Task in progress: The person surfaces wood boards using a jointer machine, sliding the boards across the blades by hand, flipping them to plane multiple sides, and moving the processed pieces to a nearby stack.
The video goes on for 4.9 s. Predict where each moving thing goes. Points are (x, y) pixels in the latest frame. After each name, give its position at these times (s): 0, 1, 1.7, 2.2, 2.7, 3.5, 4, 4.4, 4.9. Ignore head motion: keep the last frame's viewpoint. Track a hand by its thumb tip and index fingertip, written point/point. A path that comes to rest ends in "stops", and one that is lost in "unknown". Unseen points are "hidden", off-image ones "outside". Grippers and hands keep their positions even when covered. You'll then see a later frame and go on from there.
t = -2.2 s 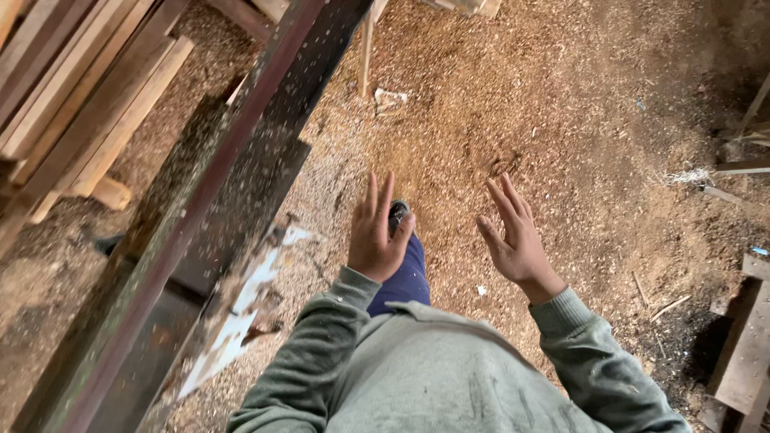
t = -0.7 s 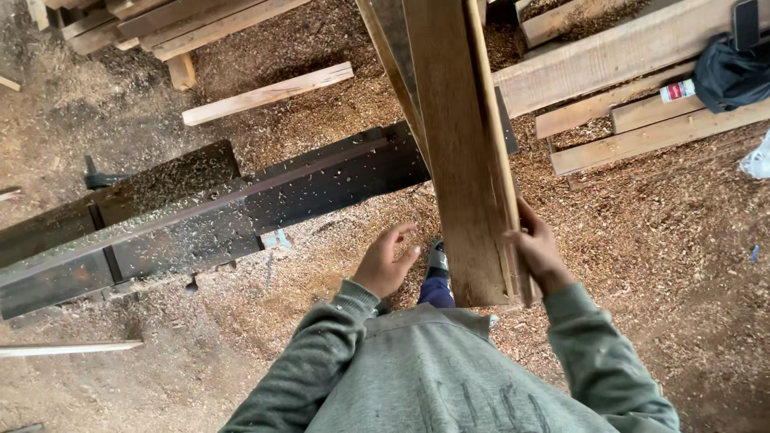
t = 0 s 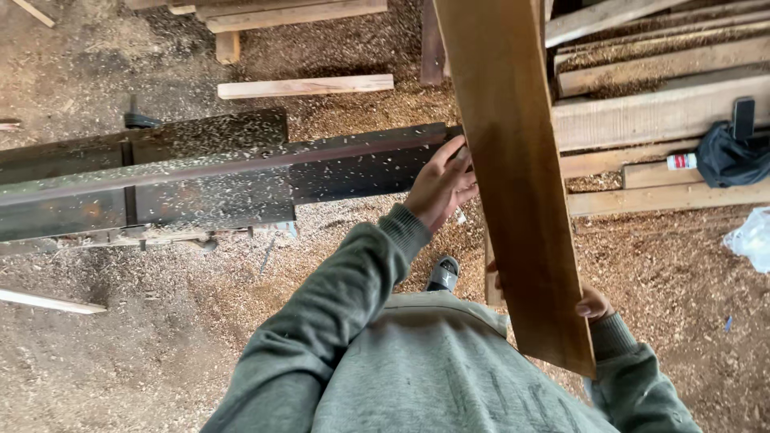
long flat wooden board: (508, 162) (265, 155) (269, 157) (279, 154) (264, 152) (250, 152) (237, 154) (217, 154) (215, 155)
left hand: (469, 154)/(462, 146) (294, 181)/(308, 167) (285, 149)/(286, 170) (293, 143)/(289, 156) (284, 145)/(286, 154) (270, 144)/(266, 156) (259, 145)/(255, 156) (243, 145)/(247, 154) (235, 147)/(228, 155)
right hand: (576, 310)/(514, 269) (358, 225)/(383, 230) (344, 149)/(349, 143) (353, 135)/(344, 130) (342, 137)/(335, 132) (334, 138)/(325, 132) (326, 140)/(319, 135) (306, 138)/(300, 134) (296, 142)/(297, 142)

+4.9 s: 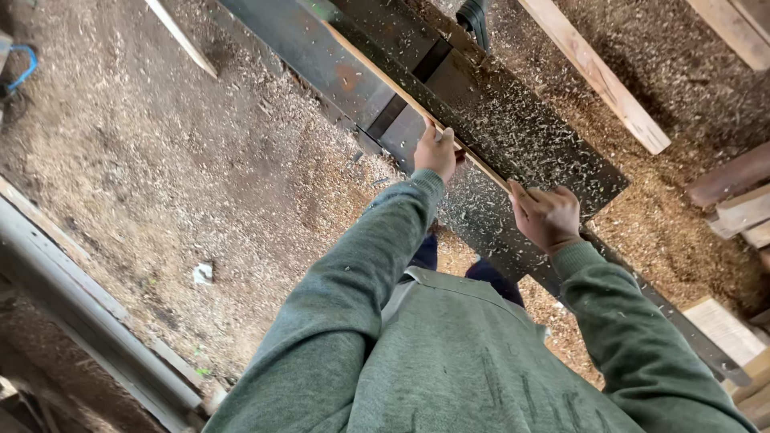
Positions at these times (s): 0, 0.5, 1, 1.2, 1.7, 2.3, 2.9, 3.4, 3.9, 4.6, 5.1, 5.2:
long flat wooden board: (421, 111) (428, 86) (433, 76) (431, 69) (428, 56) (412, 35) outside outside outside (368, 8) (501, 65) (520, 76)
left hand: (450, 129)/(428, 115) (449, 98)/(422, 84) (474, 103)/(436, 83) (475, 98)/(437, 76) (468, 83)/(431, 61) (453, 59)/(412, 36) (400, 19)/outside outside outside (293, 60)/(322, 54) (460, 128)/(526, 133) (481, 140)/(543, 144)
right hand: (512, 193)/(510, 188) (513, 161)/(513, 154) (522, 149)/(520, 142) (527, 150)/(516, 139) (520, 133)/(509, 126) (504, 111)/(491, 101) (449, 67)/(434, 54) (400, 30)/(381, 13) outside (463, 63)/(461, 59) (592, 151)/(573, 147) (608, 160)/(590, 152)

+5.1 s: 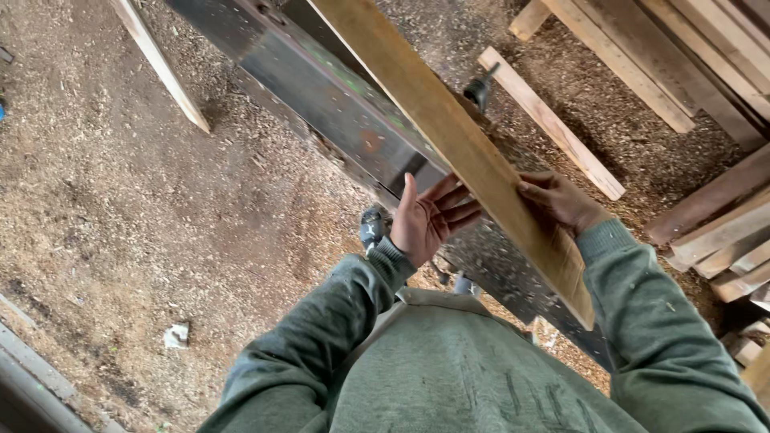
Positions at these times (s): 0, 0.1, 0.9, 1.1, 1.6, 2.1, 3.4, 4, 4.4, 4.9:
long flat wooden board: (439, 120) (456, 129) (528, 233) (515, 260) (516, 229) (507, 209) (473, 183) (458, 168) (452, 159) (442, 157)
left hand: (407, 173)/(464, 175) (425, 182)/(479, 184) (514, 274)/(511, 272) (527, 272)/(511, 268) (519, 226)/(517, 230) (511, 210)/(511, 211) (483, 181)/(486, 185) (470, 168)/(471, 174) (461, 157)/(466, 164) (451, 157)/(459, 162)
right hand: (523, 189)/(508, 186) (536, 196)/(522, 190) (611, 307)/(605, 300) (597, 323)/(592, 314) (606, 298)/(603, 296) (601, 281)/(600, 277) (566, 254)/(565, 250) (554, 241)/(553, 237) (545, 235)/(544, 230) (540, 231)/(546, 243)

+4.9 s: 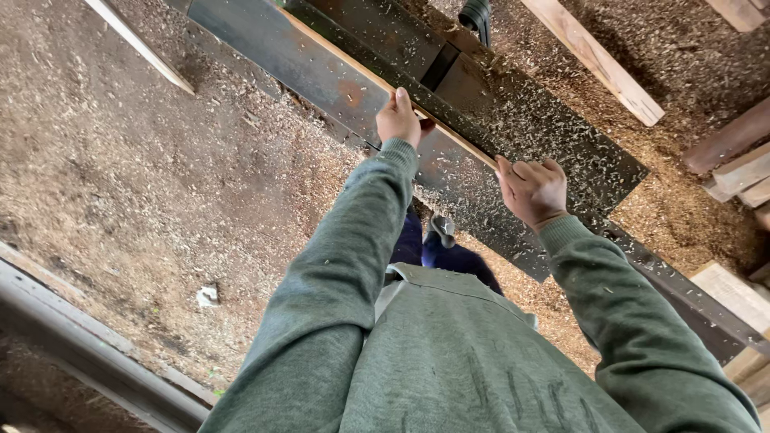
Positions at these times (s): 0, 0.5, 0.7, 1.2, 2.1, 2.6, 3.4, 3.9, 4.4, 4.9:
long flat wooden board: (390, 91) (362, 66) (358, 64) (355, 63) (310, 34) (269, 4) outside (375, 89) (433, 161) (420, 239)
left hand: (401, 90)/(415, 96) (369, 61)/(384, 69) (364, 60)/(377, 66) (365, 58)/(381, 70) (324, 33)/(337, 39) (286, 6)/(303, 13) outside (318, 158)/(380, 139) (445, 253)/(487, 237) (457, 293)/(466, 285)
right hand: (500, 166)/(509, 180) (471, 147)/(472, 146) (470, 144)/(470, 143) (468, 143)/(471, 147) (430, 121)/(432, 118) (396, 95)/(394, 90) (356, 60)/(357, 53) (491, 134)/(484, 128) (548, 225)/(532, 208) (552, 342)/(579, 318)

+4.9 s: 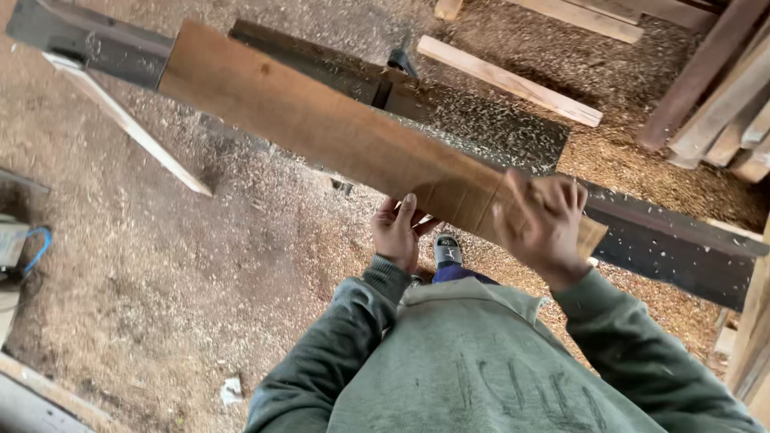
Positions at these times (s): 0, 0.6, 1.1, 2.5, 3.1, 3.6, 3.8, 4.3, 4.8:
long flat wooden board: (367, 147) (450, 203) (503, 191) (484, 161) (461, 152) (442, 145) (435, 143) (425, 137) (410, 128)
left hand: (411, 195)/(418, 190) (493, 227)/(474, 222) (525, 208)/(504, 208) (519, 165)/(478, 164) (495, 156)/(464, 162) (481, 152)/(451, 157) (475, 148)/(447, 155) (465, 140)/(442, 149) (448, 133)/(428, 143)
right hand: (496, 208)/(506, 174) (537, 259)/(537, 252) (590, 225)/(585, 219) (598, 204)/(586, 189) (574, 195)/(564, 183) (559, 188)/(548, 177) (554, 186)/(544, 175) (544, 179)/(534, 169) (526, 172)/(515, 161)

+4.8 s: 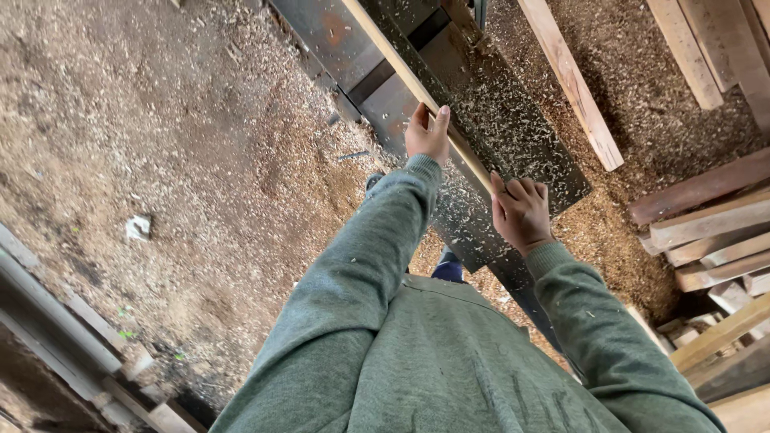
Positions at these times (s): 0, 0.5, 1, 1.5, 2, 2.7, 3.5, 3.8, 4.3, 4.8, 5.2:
long flat wooden board: (409, 79) (407, 68) (394, 35) (387, 18) (380, 1) outside outside outside outside (313, 9) (367, 110)
left hand: (446, 108)/(421, 105) (446, 96)/(422, 91) (420, 55)/(399, 55) (415, 35)/(399, 36) (405, 14)/(385, 16) outside outside outside outside (274, 74)/(333, 56) (352, 192)/(391, 169)
right hand: (496, 193)/(493, 177) (494, 181)/(490, 168) (475, 141)/(473, 126) (473, 130)/(468, 111) (461, 106)/(458, 90) (429, 55)/(424, 33) outside outside (372, 8)/(375, 5) (439, 102)/(432, 97) (481, 210)/(472, 192)

